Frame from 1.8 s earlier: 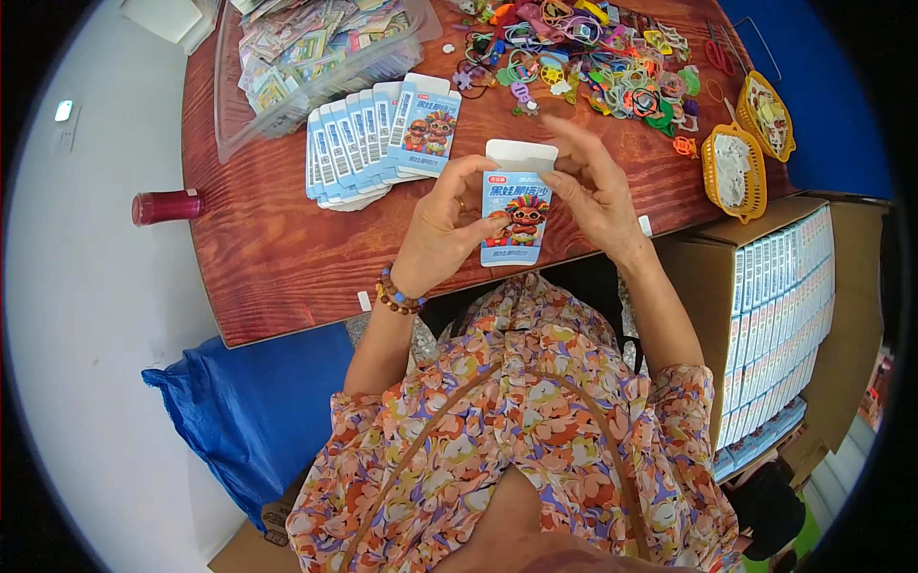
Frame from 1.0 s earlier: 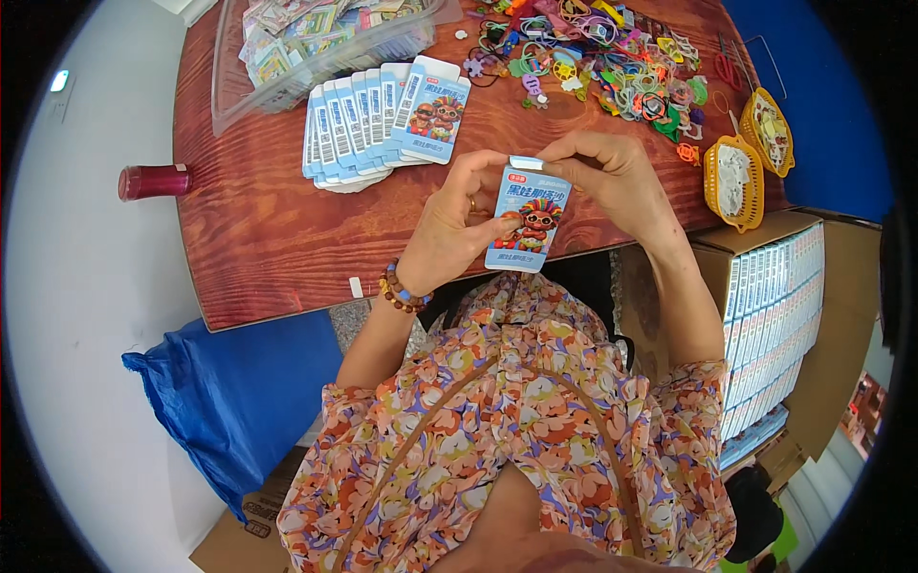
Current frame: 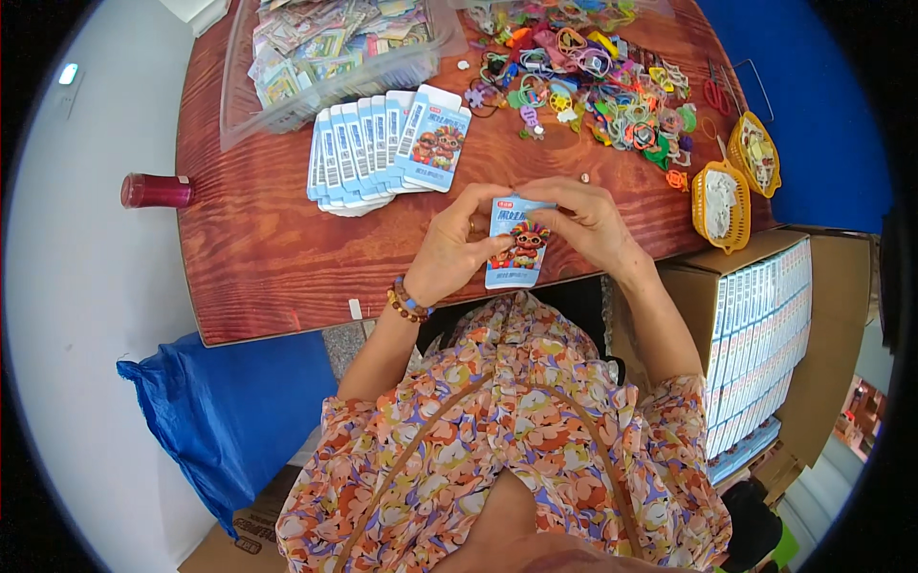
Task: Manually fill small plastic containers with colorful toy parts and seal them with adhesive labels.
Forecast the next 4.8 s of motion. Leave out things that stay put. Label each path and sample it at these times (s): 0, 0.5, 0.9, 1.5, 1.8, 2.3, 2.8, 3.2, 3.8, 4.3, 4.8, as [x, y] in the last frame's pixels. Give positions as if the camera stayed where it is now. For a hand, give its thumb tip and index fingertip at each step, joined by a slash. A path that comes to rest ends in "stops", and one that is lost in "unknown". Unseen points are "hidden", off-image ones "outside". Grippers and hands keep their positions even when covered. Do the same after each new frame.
blue cartoon carton: [518, 242] [479, 200] [403, 193] [403, 202] [407, 186] [465, 184] [486, 184] [480, 193] [479, 195] [498, 182] [493, 179]
sleeved picture card: hidden hidden hidden [356, 47] [376, 52] [505, 175] [488, 179] [484, 186] [482, 188] hidden hidden
yellow wheel toy: [559, 102] [559, 102] [559, 102] [559, 102] [559, 102] [559, 102] [559, 102] [559, 102] [546, 150] [553, 166] [553, 166]
mint green loop toy: hidden hidden hidden hidden hidden hidden hidden hidden [536, 123] [572, 110] [582, 101]
purple oval toy: [528, 116] [528, 116] [528, 116] [528, 116] [528, 116] [528, 116] [528, 116] [528, 116] [533, 166] [540, 176] [540, 176]
left hand: [511, 240]/[508, 192] [504, 216]/[437, 152] [436, 220]/[386, 175] [436, 229]/[385, 184] [433, 213]/[376, 171] [481, 211]/[449, 141] [495, 216]/[454, 155] [494, 224]/[454, 163] [493, 227]/[452, 165] [503, 218]/[466, 161] [500, 217]/[462, 158]
right hand: [536, 215]/[523, 193] [483, 191]/[465, 189] [367, 48]/[368, 38] [372, 32]/[382, 26] [412, 18]/[409, 27] [512, 147]/[502, 137] [573, 106]/[574, 104] [560, 116]/[563, 115] [545, 132]/[548, 127] [587, 99]/[583, 99] [587, 107]/[588, 112]

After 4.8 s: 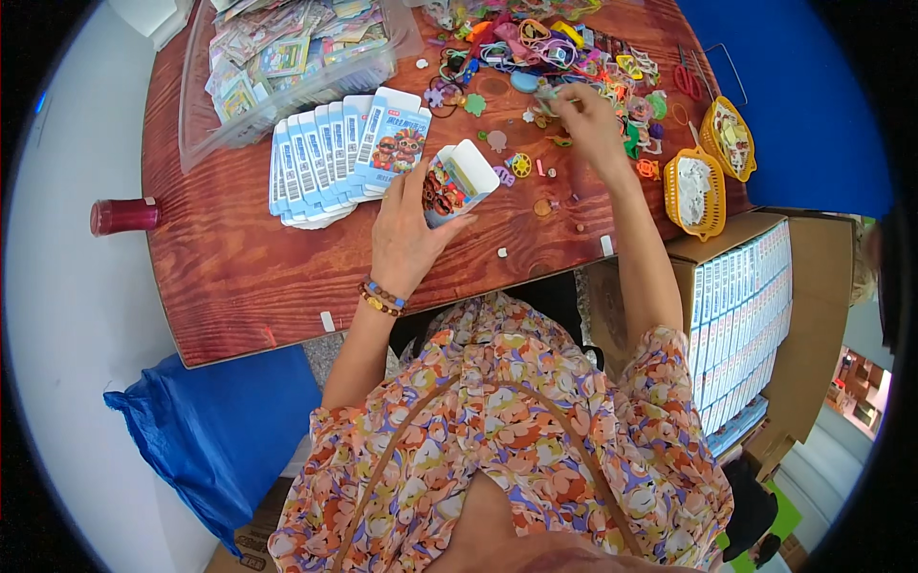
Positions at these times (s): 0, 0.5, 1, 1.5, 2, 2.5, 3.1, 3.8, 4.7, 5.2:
blue cartoon carton: [456, 183] [463, 182] [451, 180] [475, 181] [480, 183] [492, 190] [536, 201] [538, 197] [530, 194] [464, 186]
mint green loop toy: [546, 97] [536, 119] hidden hidden hidden hidden hidden hidden hidden hidden
small white packet: hidden hidden hidden hidden hidden [686, 193] [663, 189] [551, 199] hidden hidden
left hand: [466, 222]/[423, 164] [466, 218]/[428, 161] [464, 215]/[421, 158] [474, 215]/[444, 156] [491, 218]/[458, 157] [500, 223]/[477, 158] [530, 234]/[517, 168] [544, 230]/[527, 163] [533, 229]/[515, 160] [481, 221]/[443, 157]
right hand: [552, 103]/[552, 107] [554, 110]/[547, 114] [533, 148]/[530, 136] [516, 169]/[511, 161] [684, 156]/[686, 152] [682, 183]/[689, 186] [675, 180]/[680, 186] [567, 193]/[570, 180] [629, 146]/[618, 134] [699, 97]/[704, 102]

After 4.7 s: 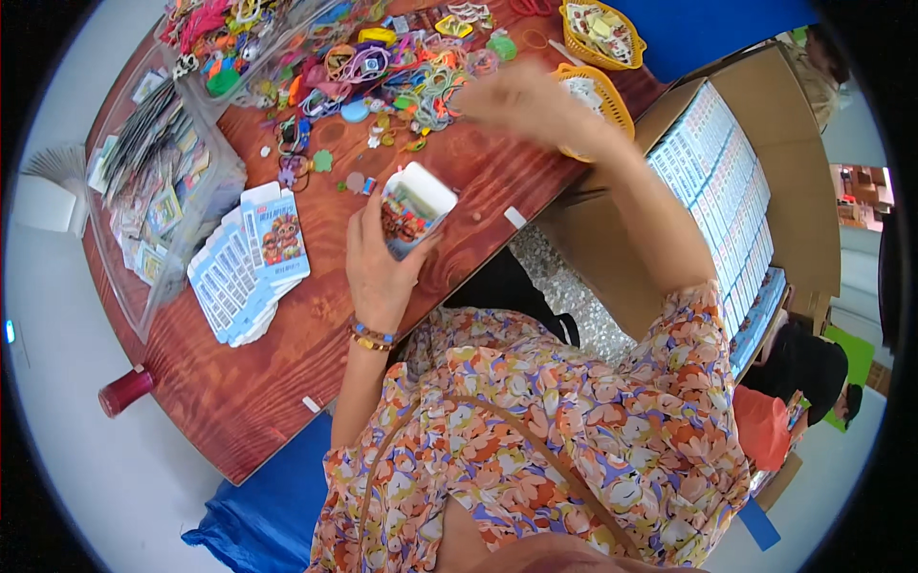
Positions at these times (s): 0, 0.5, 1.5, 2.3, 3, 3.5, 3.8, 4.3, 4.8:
blue cartoon carton: [413, 209] [349, 236] [409, 208] [371, 210] [379, 254] [393, 280] [404, 282] [412, 284] [425, 279]
small printed packet: hidden [591, 34] [507, 88] hidden hidden hidden hidden hidden hidden
left hand: [435, 239]/[381, 188] [381, 258]/[318, 221] [430, 245]/[369, 192] [404, 231]/[330, 201] [374, 273]/[334, 232] [388, 284]/[361, 252] [397, 288]/[367, 254] [409, 288]/[363, 248] [416, 280]/[398, 243]
right hand: [480, 110]/[467, 102] [565, 9]/[574, 10] [524, 100]/[498, 74] [405, 238]/[396, 213] [408, 236]/[391, 221] [401, 242]/[385, 240] [400, 244]/[383, 241] [417, 252]/[396, 241] [441, 255]/[418, 231]

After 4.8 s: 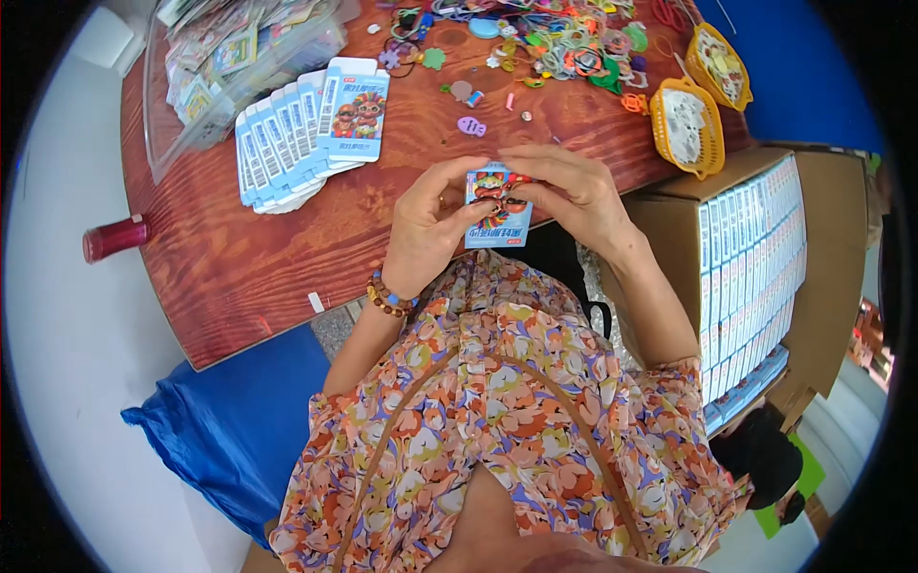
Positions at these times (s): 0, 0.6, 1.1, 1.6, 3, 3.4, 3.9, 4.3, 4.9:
blue cartoon carton: [498, 208] [572, 199] [795, 310] hidden hidden hidden hidden hidden hidden
blue cartoon carton: [354, 110] [354, 110] [354, 110] [354, 110] [415, 139] [424, 144] [438, 180] [453, 197] [465, 213]
left hand: [487, 206]/[483, 163] [540, 211]/[536, 140] [516, 191]/[521, 148] [445, 179]/[440, 152] [431, 177]/[371, 125] [436, 160]/[402, 138] [431, 185]/[404, 133] [438, 202]/[428, 152] [451, 210]/[427, 161]
right hand: [523, 190]/[510, 157] [614, 229]/[611, 183] [800, 318]/[806, 310] [820, 299]/[825, 295] [431, 118]/[425, 120] [450, 139]/[452, 101] [464, 144]/[457, 135] [477, 144]/[463, 136] [479, 161]/[463, 155]

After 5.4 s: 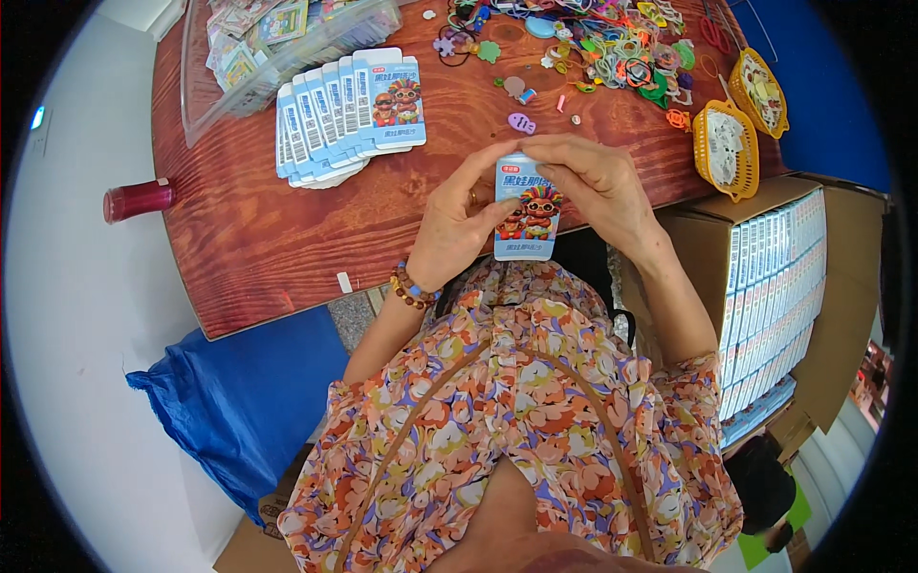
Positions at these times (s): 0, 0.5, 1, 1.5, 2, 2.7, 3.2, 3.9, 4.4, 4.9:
blue cartoon carton: [528, 209] [527, 212] [530, 214] [529, 198] [455, 151] [378, 162] [388, 156] [440, 119] [458, 111] [449, 151]
sleeved picture card: hidden hidden hidden hidden hidden [345, 16] outside [482, 51] [462, 102] [452, 143]
left hand: [515, 202]/[503, 140] [514, 208]/[514, 151] [519, 210]/[516, 153] [504, 189]/[497, 135] [470, 184]/[409, 124] [420, 188]/[359, 148] [427, 188]/[363, 142] [467, 151]/[406, 101] [478, 146]/[422, 90] [469, 181]/[415, 132]
right hand: [544, 167]/[526, 143] [563, 170]/[544, 154] [558, 186]/[539, 162] [556, 156]/[543, 138] [467, 151]/[450, 155] [355, 15]/[355, 5] outside [520, 48]/[532, 32] [516, 92]/[509, 83] [477, 44]/[492, 39]

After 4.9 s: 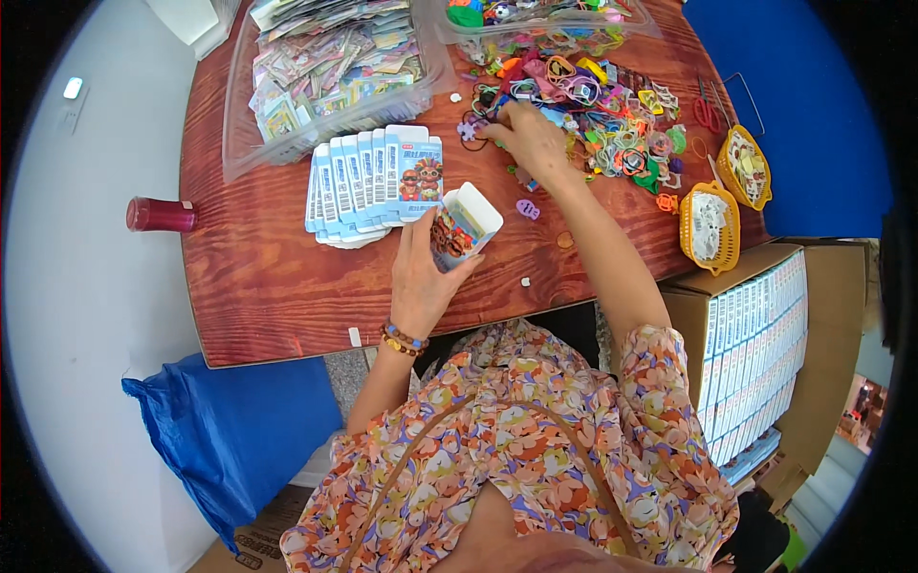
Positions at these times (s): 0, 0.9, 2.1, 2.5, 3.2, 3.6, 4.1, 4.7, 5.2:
blue cartoon carton: [462, 228] [481, 218] [478, 220] [493, 221] [513, 237] [523, 238] [536, 240] [552, 241] [613, 226]
sleeved picture card: [465, 221] [485, 210] hidden hidden hidden hidden hidden hidden hidden
lilac flower toy: [468, 129] [519, 161] [526, 152] stops
small white packet: hidden hidden hidden hidden hidden hidden [711, 218] [712, 215] [659, 217]
left hand: [477, 256]/[433, 207] [483, 251]/[449, 198] [481, 252]/[444, 200] [491, 255]/[461, 199] [519, 273]/[496, 214] unknown
right hand: [493, 128]/[506, 123] [538, 144]/[534, 157] [524, 175]/[528, 173] [523, 202]/[519, 188] [692, 210]/[698, 211] [698, 222]/[700, 220] [709, 217]/[707, 219] [720, 210]/[716, 219] [673, 212]/[662, 214]

